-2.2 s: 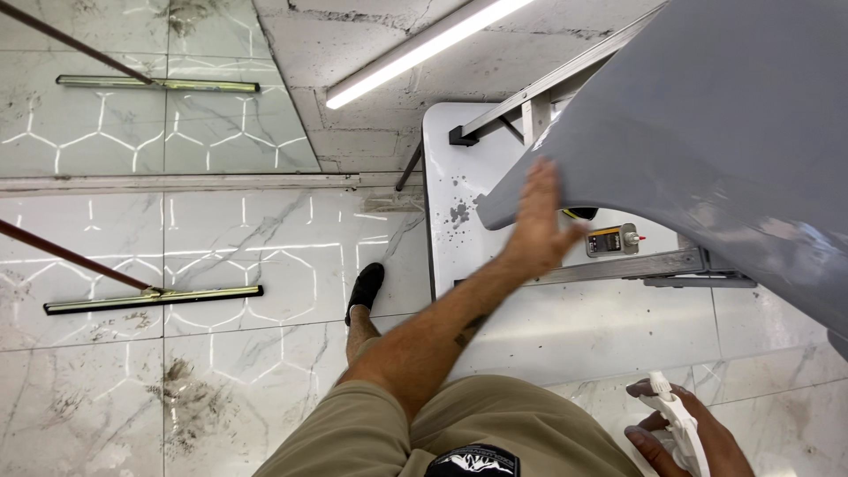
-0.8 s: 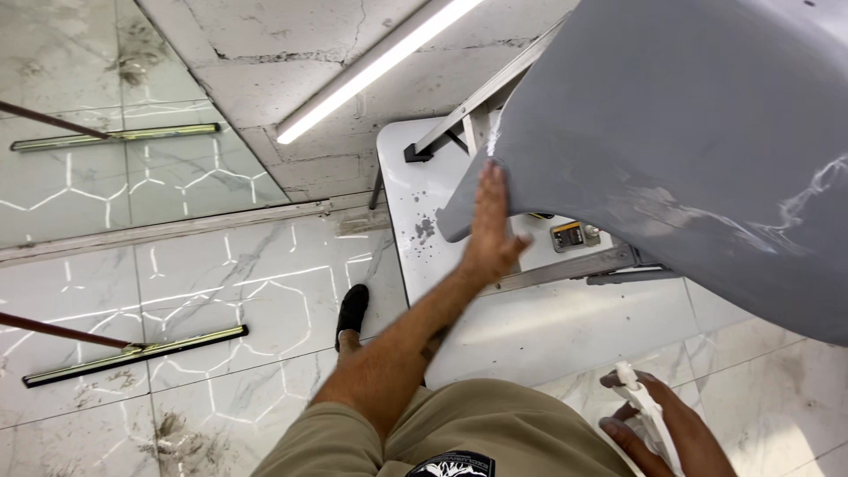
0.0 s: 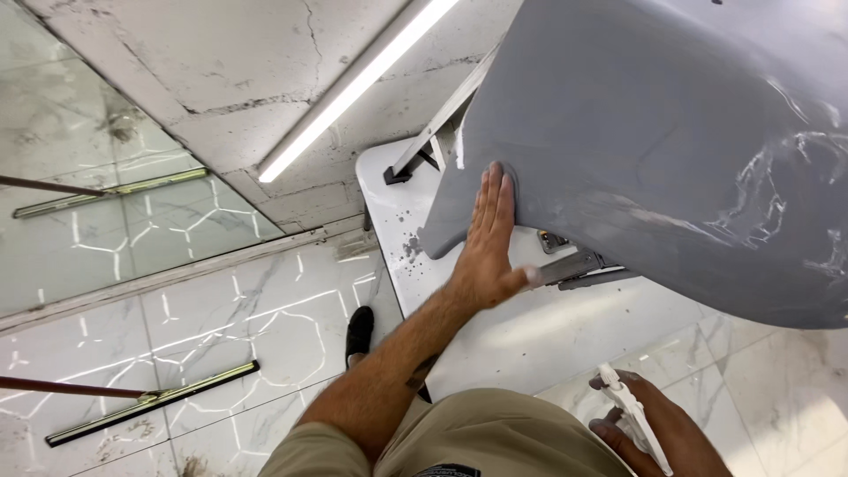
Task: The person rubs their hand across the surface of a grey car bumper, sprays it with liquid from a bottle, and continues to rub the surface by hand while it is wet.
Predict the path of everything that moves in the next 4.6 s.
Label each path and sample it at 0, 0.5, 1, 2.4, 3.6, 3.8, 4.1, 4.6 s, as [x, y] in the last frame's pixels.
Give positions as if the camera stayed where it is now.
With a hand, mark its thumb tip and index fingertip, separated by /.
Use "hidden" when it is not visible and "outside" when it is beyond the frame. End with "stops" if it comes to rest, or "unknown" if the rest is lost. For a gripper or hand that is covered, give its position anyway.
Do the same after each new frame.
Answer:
white spray bottle: [631, 417] [621, 418] [624, 430] [570, 405] [524, 293] [520, 291] [497, 262] [492, 252]
round grey sanding pad: [501, 182] [596, 231] [678, 268] hidden [455, 207] [456, 211] [455, 212] hidden
left hand: [530, 266]/[496, 177] [608, 372]/[599, 228] [673, 424]/[673, 266] [521, 197]/[489, 122] [484, 277]/[463, 207] [484, 282]/[462, 210] [480, 280]/[461, 213] [488, 274]/[471, 212]
right hand: [595, 424]/[595, 385] [580, 415]/[581, 372] [586, 420]/[586, 370] [531, 402]/[544, 373] [494, 288]/[512, 301] [493, 284]/[512, 291] [471, 262]/[499, 272] [463, 252]/[495, 246]

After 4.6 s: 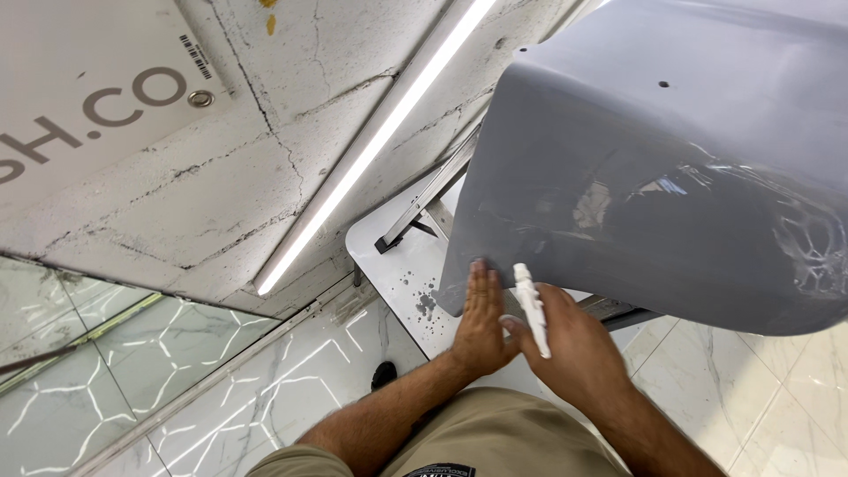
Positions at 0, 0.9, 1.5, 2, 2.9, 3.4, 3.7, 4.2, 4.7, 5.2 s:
white spray bottle: [531, 311] [624, 366] [640, 376] [632, 382] [629, 386] [641, 398] [641, 401] [638, 402] [644, 405] [647, 396]
round grey sanding pad: hidden hidden hidden hidden [463, 227] [480, 213] [492, 205] hidden hidden hidden
left hand: [523, 321]/[491, 273] [501, 291]/[460, 246] [527, 271]/[480, 212] [522, 273]/[471, 217] [508, 262]/[460, 220] [526, 259]/[470, 208] [547, 262]/[487, 197] [521, 248]/[466, 200] [541, 241]/[487, 170] [525, 261]/[468, 204]
right hand: [508, 322]/[529, 302] [589, 364]/[587, 331] [605, 379]/[600, 345] [597, 384]/[595, 353] [593, 386]/[594, 354] [603, 396]/[605, 364] [602, 402]/[604, 369] [601, 404]/[602, 372] [607, 405]/[608, 373] [605, 397]/[608, 367]

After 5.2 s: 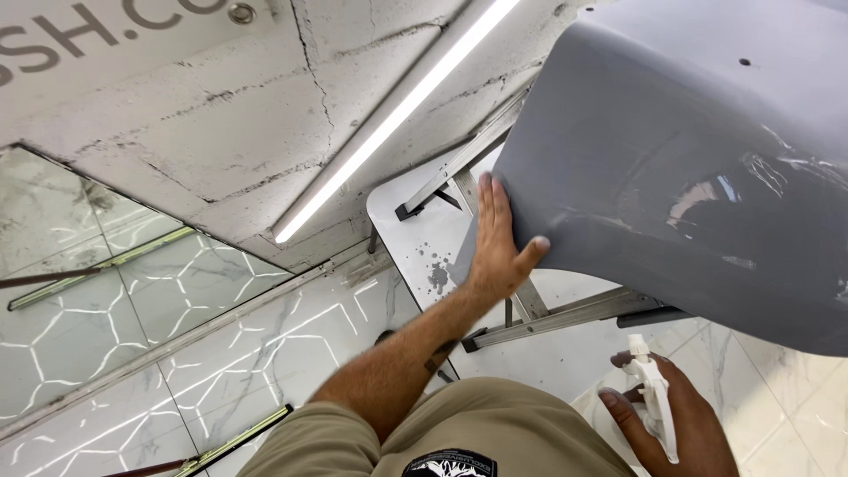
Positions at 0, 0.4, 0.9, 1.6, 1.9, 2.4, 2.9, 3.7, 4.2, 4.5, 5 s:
white spray bottle: [649, 397] [653, 399] [659, 408] [652, 411] [659, 420] [657, 423] [661, 426] [669, 446] [683, 462] [663, 453] outside
round grey sanding pad: hidden hidden [529, 154] [545, 129] [520, 244] [549, 218] [559, 226] [574, 248] [546, 217] [529, 198] [501, 165]
left hand: [545, 241]/[493, 177] [524, 239]/[477, 188] [581, 228]/[526, 148] [599, 217]/[548, 125] [564, 316]/[520, 228] [590, 312]/[552, 213] [578, 341]/[569, 226] [581, 346]/[587, 244] [591, 234]/[546, 128] [571, 262]/[547, 154] [534, 250]/[506, 163]
right hand: [605, 391]/[613, 363] [611, 394]/[617, 366] [616, 401]/[622, 371] [609, 404]/[617, 375] [617, 413]/[626, 380] [618, 414]/[628, 384] [619, 415]/[632, 385] [631, 427]/[645, 400] [655, 435]/[667, 413] [632, 432]/[644, 410] [628, 473]/[638, 456]

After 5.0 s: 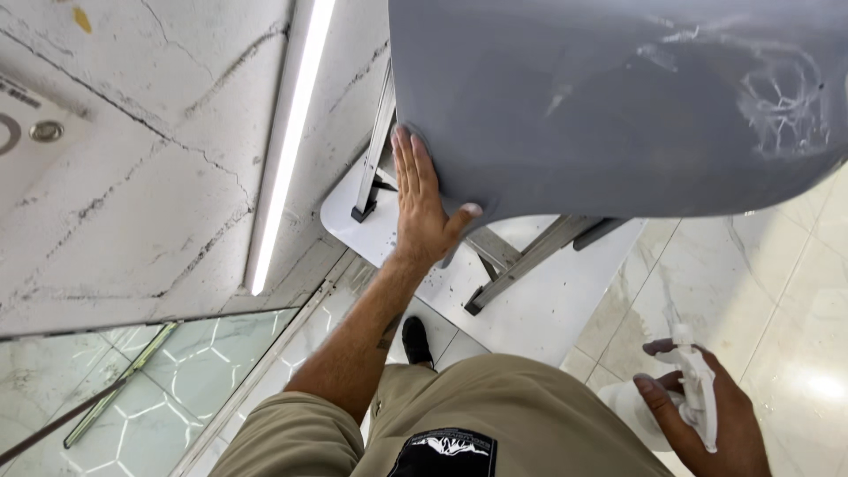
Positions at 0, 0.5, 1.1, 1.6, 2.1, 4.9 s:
white spray bottle: [669, 400] [786, 473] outside outside [832, 407] outside
round grey sanding pad: [409, 143] [427, 222] [423, 262] [461, 334] [508, 318] hidden
left hand: [476, 211]/[415, 138] [446, 236]/[419, 212] [426, 269]/[412, 255] [455, 341]/[444, 317] [506, 310]/[504, 303] unknown
right hand: [643, 379]/[650, 357] [725, 426]/[726, 395] outside/[831, 471] [802, 468]/[790, 426] [788, 390]/[774, 349] [784, 12]/[790, 1]

